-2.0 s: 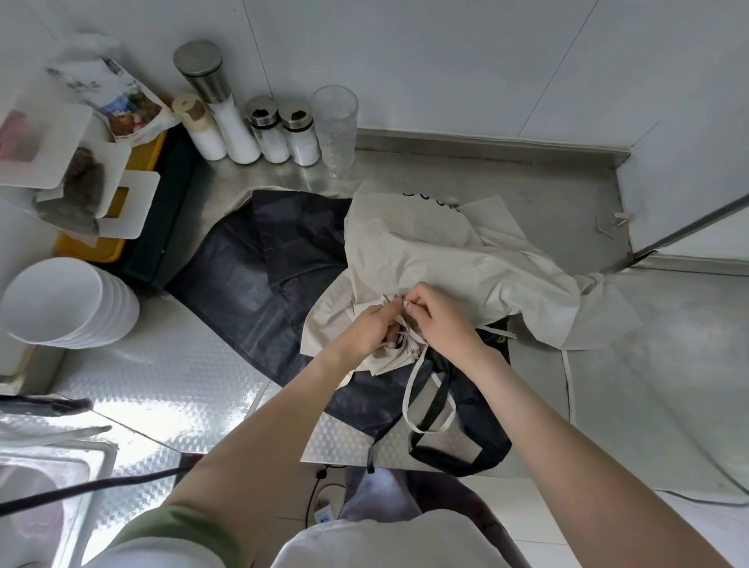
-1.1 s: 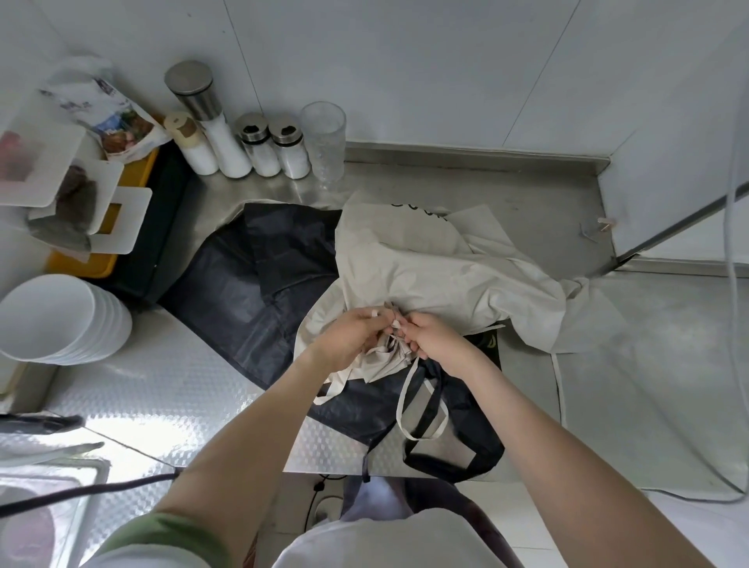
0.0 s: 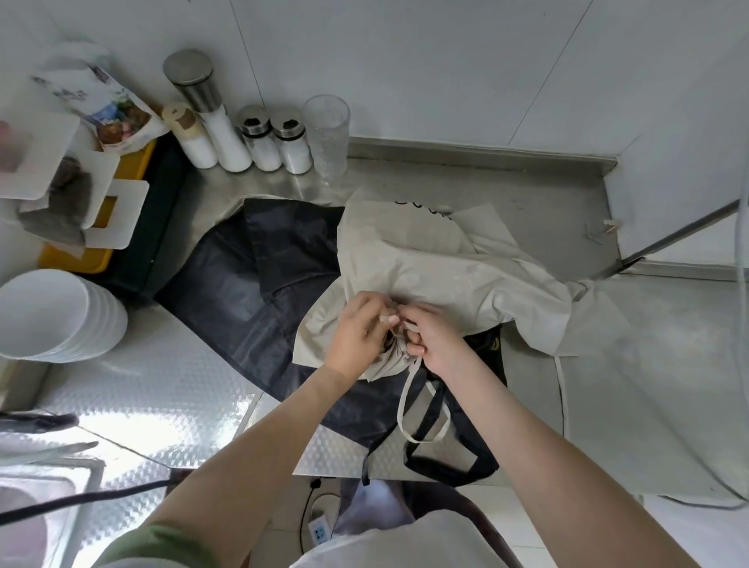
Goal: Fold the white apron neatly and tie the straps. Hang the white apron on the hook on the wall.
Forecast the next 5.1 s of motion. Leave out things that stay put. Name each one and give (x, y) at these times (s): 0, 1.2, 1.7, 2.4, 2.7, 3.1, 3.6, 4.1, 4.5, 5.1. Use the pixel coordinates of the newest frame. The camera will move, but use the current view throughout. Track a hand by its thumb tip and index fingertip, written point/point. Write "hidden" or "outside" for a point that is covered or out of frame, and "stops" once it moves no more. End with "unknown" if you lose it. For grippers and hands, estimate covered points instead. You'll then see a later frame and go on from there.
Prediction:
folded white apron bundle: (396, 333) (375, 319) (394, 290) outside outside hidden hidden hidden hidden hidden
left hand: (392, 311)/(390, 319) (371, 319)/(362, 319) (371, 267)/(381, 275) (622, 294)/(648, 288) outside outside unknown
right hand: (399, 310)/(402, 313) (371, 305)/(372, 299) (417, 251)/(418, 261) (722, 313)/(737, 330) outside unknown

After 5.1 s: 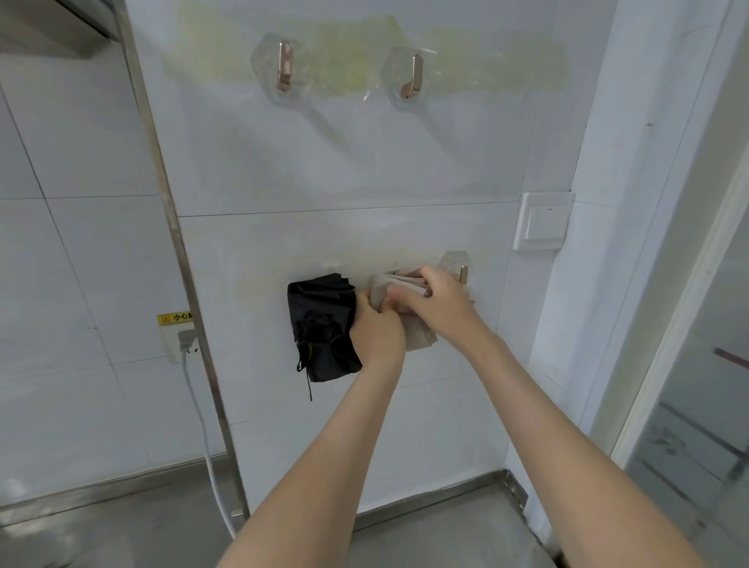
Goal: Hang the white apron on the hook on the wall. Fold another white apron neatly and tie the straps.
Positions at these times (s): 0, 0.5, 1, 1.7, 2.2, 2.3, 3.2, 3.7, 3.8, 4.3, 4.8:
folded white apron bundle: (406, 307) (408, 318) (399, 327) hidden hidden hidden (405, 328) stops
left hand: (384, 298)/(380, 294) (394, 315)/(369, 287) (373, 320)/(377, 300) outside outside outside outside outside outside outside outside
right hand: (390, 287)/(399, 288) (408, 312)/(399, 293) (392, 310)/(387, 299) outside outside outside outside outside outside outside outside

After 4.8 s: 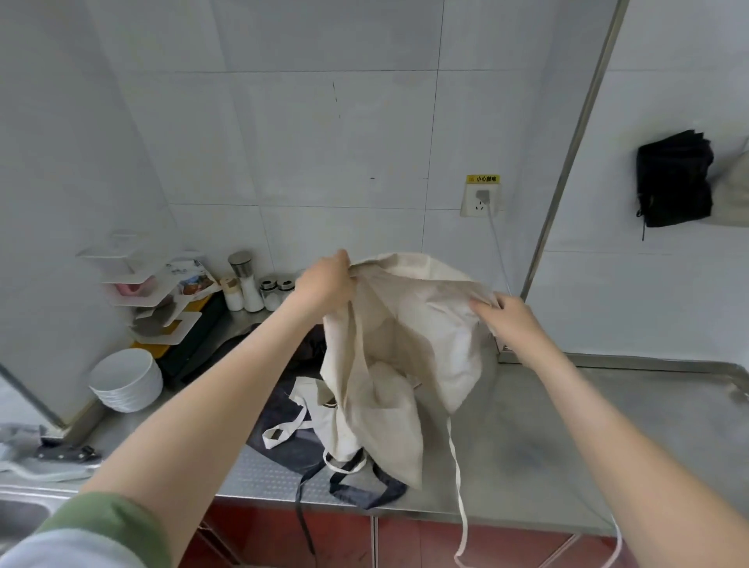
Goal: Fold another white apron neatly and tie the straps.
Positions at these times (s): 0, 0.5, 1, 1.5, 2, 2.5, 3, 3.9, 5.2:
white apron with black lettering: (398, 357) (409, 362) (447, 381) (419, 401) (443, 441) (552, 519) (495, 473) (397, 455) (394, 461)
left hand: (349, 275)/(342, 268) (427, 249)/(430, 260) (486, 318)/(449, 296) (419, 333)/(435, 332) (455, 367)/(404, 328) (562, 436)/(530, 436) (434, 410)/(434, 423) (325, 340)/(314, 339) (290, 356)/(301, 356)
right hand: (472, 300)/(469, 310) (436, 263)/(452, 203) (482, 291)/(476, 291) (429, 340)/(421, 348) (466, 391)/(460, 387) (582, 441)/(566, 436) (534, 407)/(519, 410) (549, 354)/(550, 352) (472, 361)/(472, 362)

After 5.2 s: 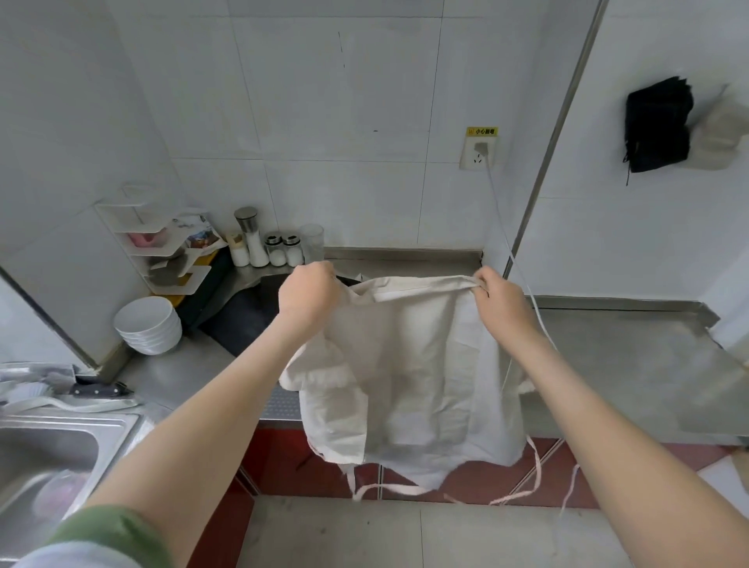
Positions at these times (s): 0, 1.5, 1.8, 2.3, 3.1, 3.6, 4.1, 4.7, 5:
white apron with black lettering: (407, 375) (412, 394) (412, 391) (425, 374) (429, 400) (405, 380) (416, 388) (398, 398) (394, 397)
left hand: (318, 282)/(327, 283) (420, 279)/(405, 235) (390, 338)/(373, 343) (398, 295)/(396, 307) (403, 281)/(406, 277) (329, 257)/(340, 258) (374, 290)/(367, 297) (329, 296)/(332, 298) (347, 289)/(345, 302)
right hand: (477, 284)/(476, 287) (421, 282)/(417, 286) (454, 257)/(453, 266) (470, 252)/(467, 254) (434, 284)/(435, 295) (500, 327)/(490, 329) (442, 301)/(433, 298) (476, 347)/(473, 355) (476, 330)/(459, 319)

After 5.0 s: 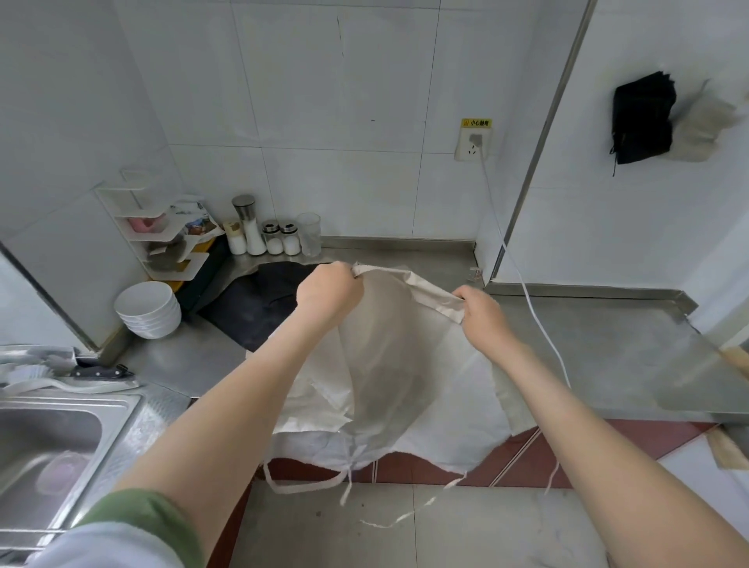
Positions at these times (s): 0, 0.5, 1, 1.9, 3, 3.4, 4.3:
white apron with black lettering: (392, 372) (390, 377) (373, 363) (416, 365) (443, 359) (414, 403) (407, 381)
left hand: (348, 269)/(346, 282) (379, 269)/(371, 286) (370, 247)/(368, 262) (327, 295)/(330, 299) (397, 277)/(382, 290) (346, 297)/(336, 306) (339, 279)/(333, 310)
right hand: (470, 309)/(454, 300) (457, 310)/(451, 294) (433, 315)/(438, 271) (459, 317)/(484, 323) (459, 266)/(456, 271) (493, 325)/(503, 323) (500, 339)/(494, 343)

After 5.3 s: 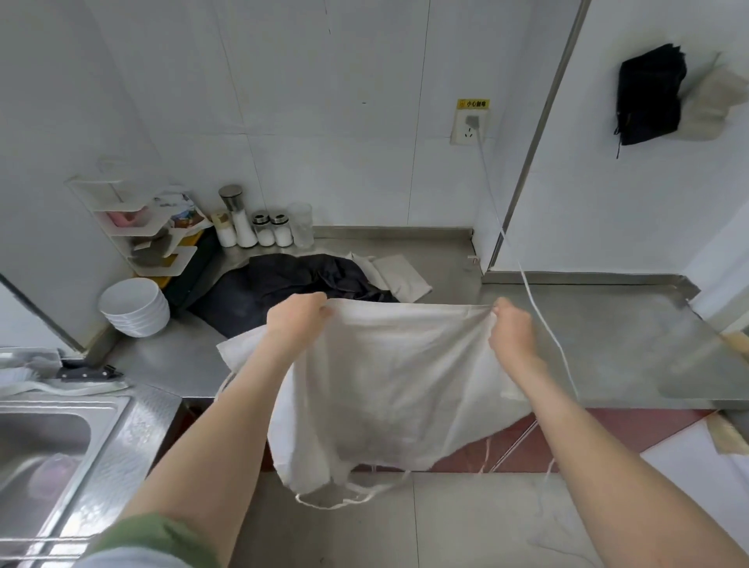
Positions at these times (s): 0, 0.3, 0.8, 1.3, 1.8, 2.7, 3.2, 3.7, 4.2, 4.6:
white apron with black lettering: (386, 386) (405, 375) (409, 359) (392, 309) (394, 284) (394, 306) (372, 316) (363, 316) stops
left hand: (322, 308)/(314, 317) (420, 275)/(404, 262) (386, 232)/(405, 232) (269, 180)/(273, 199) (290, 217)/(292, 230) (281, 255)/(284, 273) (257, 316)/(253, 328) (245, 329)/(246, 337) (266, 308)/(264, 294) (369, 320)/(360, 298)
right hand: (511, 327)/(498, 318) (421, 270)/(419, 277) (433, 316)/(439, 307) (408, 224)/(409, 240) (362, 249)/(378, 211) (351, 299)/(357, 279) (355, 317)/(349, 292) (348, 309)/(336, 284) (330, 319)/(324, 296) (436, 329)/(440, 315)

